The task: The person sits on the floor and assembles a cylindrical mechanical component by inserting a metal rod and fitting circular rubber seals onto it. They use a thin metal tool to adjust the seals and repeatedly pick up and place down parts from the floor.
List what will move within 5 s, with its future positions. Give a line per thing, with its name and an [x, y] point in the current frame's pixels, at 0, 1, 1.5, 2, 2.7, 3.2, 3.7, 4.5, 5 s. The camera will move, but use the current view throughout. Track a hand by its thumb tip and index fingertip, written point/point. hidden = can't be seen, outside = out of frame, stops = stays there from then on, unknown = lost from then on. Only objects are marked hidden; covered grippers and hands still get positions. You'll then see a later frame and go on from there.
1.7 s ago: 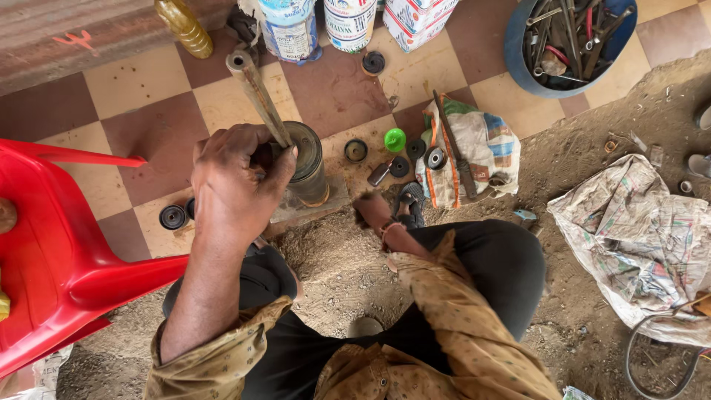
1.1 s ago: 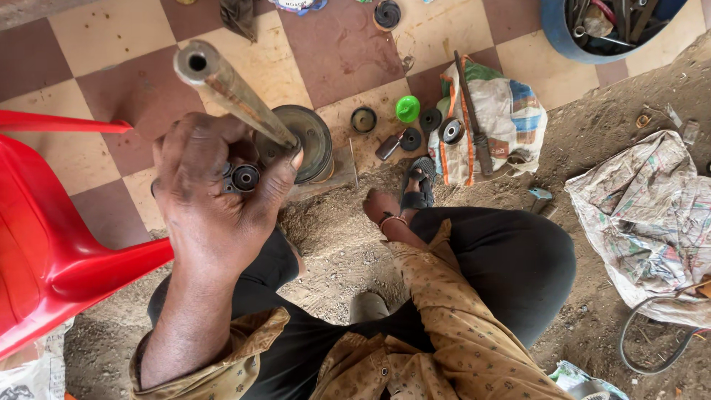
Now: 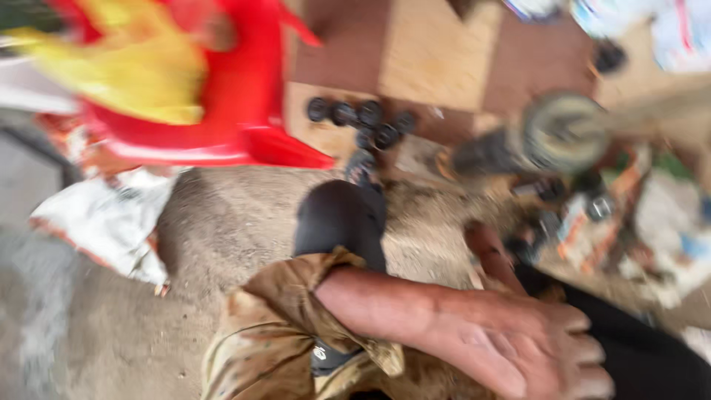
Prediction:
clear plastic jar of small parts: [217, 31] [201, 14] [290, 96] [487, 293] [467, 326] [461, 290] [459, 290] [474, 310] [461, 299]
left hand: [605, 301]/[597, 300] [220, 28]/[199, 9] [287, 131]/[282, 122] [438, 317]/[479, 307] [442, 263]/[476, 267] [429, 241]/[472, 252] [424, 245]/[466, 250] [435, 272]/[471, 265] [421, 259]/[456, 249]
right hand: [462, 221]/[460, 218] [431, 227]/[432, 223] [424, 218]/[421, 207] [442, 303]/[509, 249] [451, 351]/[492, 297] [457, 335]/[486, 297] [465, 352]/[481, 315] [491, 355]/[455, 302] [471, 371]/[441, 316]

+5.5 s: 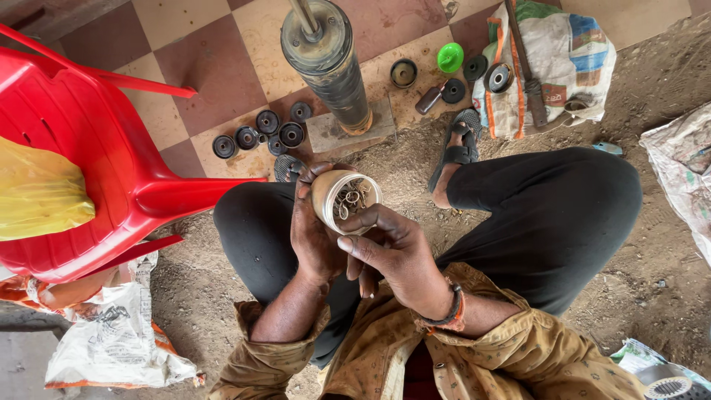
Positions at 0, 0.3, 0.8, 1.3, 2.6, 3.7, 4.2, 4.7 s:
clear plastic jar of small parts: [345, 200] [346, 196] [277, 167] [69, 196] [77, 166] stops
round metal cover disc: [317, 34] [317, 34] [317, 34] [317, 34] [317, 34] outside outside [224, 12]
small metal ring: hidden [353, 234] [367, 219] [373, 200] [405, 165] outside outside outside
left hand: [297, 196]/[326, 169] [300, 187]/[326, 168] [239, 190]/[257, 146] [99, 202]/[39, 203] [233, 111]/[207, 92] outside outside outside
right hand: [350, 241]/[346, 230] [367, 242]/[364, 233] [381, 225]/[374, 204] [382, 205]/[365, 193] [416, 177]/[405, 151] outside outside outside

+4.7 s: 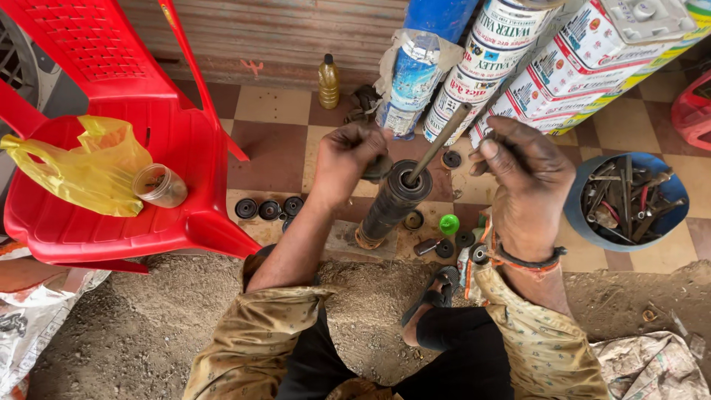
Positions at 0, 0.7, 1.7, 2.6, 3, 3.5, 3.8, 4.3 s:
long metal rod: [438, 143] [429, 147] [422, 146] [440, 136] [442, 135] [440, 137] [441, 135] [447, 141]
small metal ring: [485, 137] [487, 166] [487, 170] [458, 114] stops
left hand: [384, 132]/[385, 139] [406, 189]/[404, 175] [400, 190]/[402, 177] [432, 170]/[422, 155] [433, 169]/[425, 155] [430, 170]/[421, 154] [430, 169]/[422, 152] [399, 156]/[394, 142]
right hand: [487, 148]/[496, 122] [486, 176]/[489, 158] [485, 179]/[488, 162] [460, 126]/[463, 101] [462, 123]/[461, 98] [459, 124]/[461, 100] [458, 128]/[460, 102] [460, 126]/[456, 108]

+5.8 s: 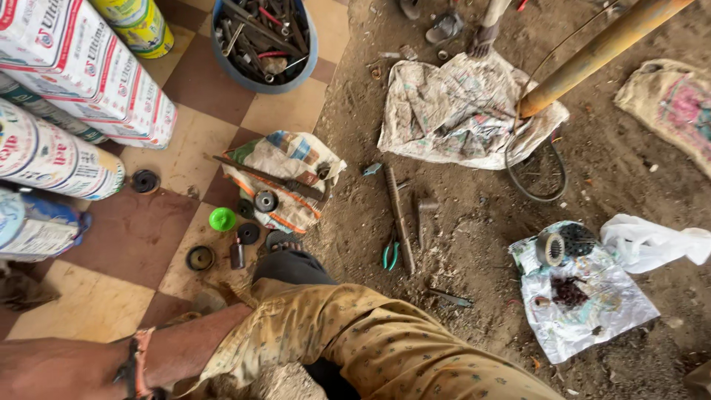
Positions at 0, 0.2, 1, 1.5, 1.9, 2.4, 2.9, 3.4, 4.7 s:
thin metal pick tool: hidden hidden hidden hidden hidden hidden [111, 362] [189, 310] [39, 322]
right hand: outside outside outside outside outside outside [108, 231]/[108, 225] [199, 310]/[205, 303] [122, 310]/[126, 313]

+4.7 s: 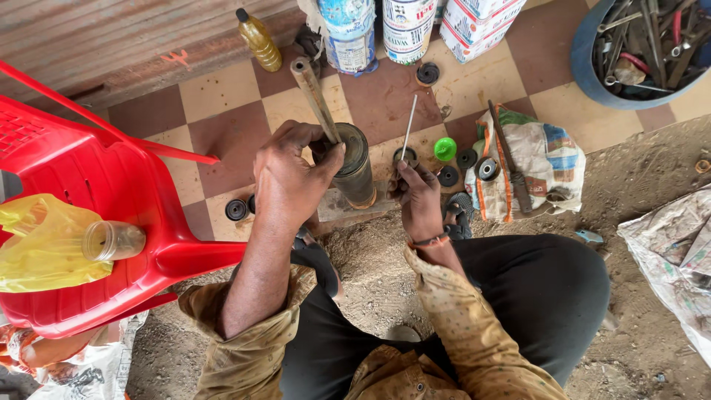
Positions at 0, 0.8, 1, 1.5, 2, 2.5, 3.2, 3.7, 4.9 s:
long metal rod: [318, 103] [318, 106] [321, 105] [321, 110] [307, 118] [303, 150] [284, 152] [297, 119] [302, 89]
thin metal pick tool: [408, 131] [367, 162] [364, 190] [421, 131] [404, 211] [402, 201] [401, 188] stops
black cup-shaped rubber seal: [404, 157] [404, 157] [404, 157] [404, 157] [404, 157] [405, 153] [396, 193] [413, 161] [422, 175]
left hand: [336, 148]/[327, 136] [339, 151]/[325, 140] [340, 152]/[329, 141] [341, 152]/[331, 144] [333, 160]/[323, 152] [329, 164]/[321, 149] [331, 162]/[323, 149] [328, 163]/[316, 146] [335, 150]/[319, 140]
right hand: [403, 162]/[400, 167] [375, 204]/[376, 214] [372, 208]/[373, 215] [405, 170]/[404, 178] [399, 213]/[401, 217] [396, 159]/[404, 132] [409, 182]/[405, 179] [434, 162]/[426, 155] [456, 166]/[440, 151]

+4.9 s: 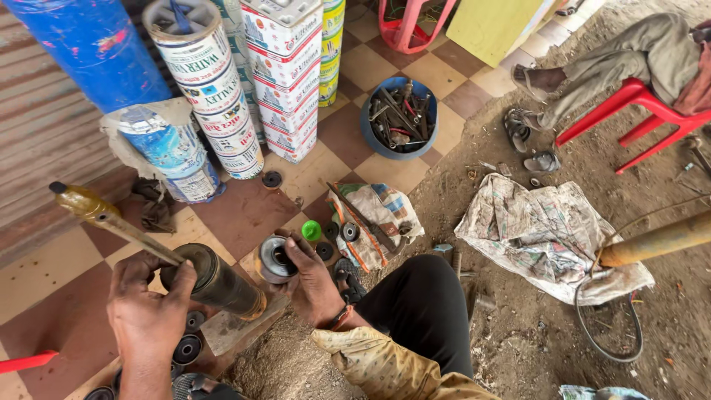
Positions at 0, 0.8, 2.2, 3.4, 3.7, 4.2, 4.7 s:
long metal rod: [128, 229] [149, 231] [141, 234] [114, 259] [114, 264] [121, 285] [141, 304]
black cup-shaped rubber seal: [278, 258] [248, 243] [229, 257] [279, 286] [273, 273] [260, 248] [246, 237]
left hand: [184, 268]/[165, 266] [187, 260]/[172, 256] [184, 268]/[167, 265] [183, 275]/[166, 263] [182, 279]/[168, 267] [188, 269]/[179, 269] [194, 275]/[176, 277]
right hand: [292, 238]/[278, 233] [292, 268]/[331, 212] [273, 283]/[301, 232] [281, 314]/[294, 311] [286, 304]/[295, 292] [289, 291]/[291, 270] [327, 248]/[342, 230]

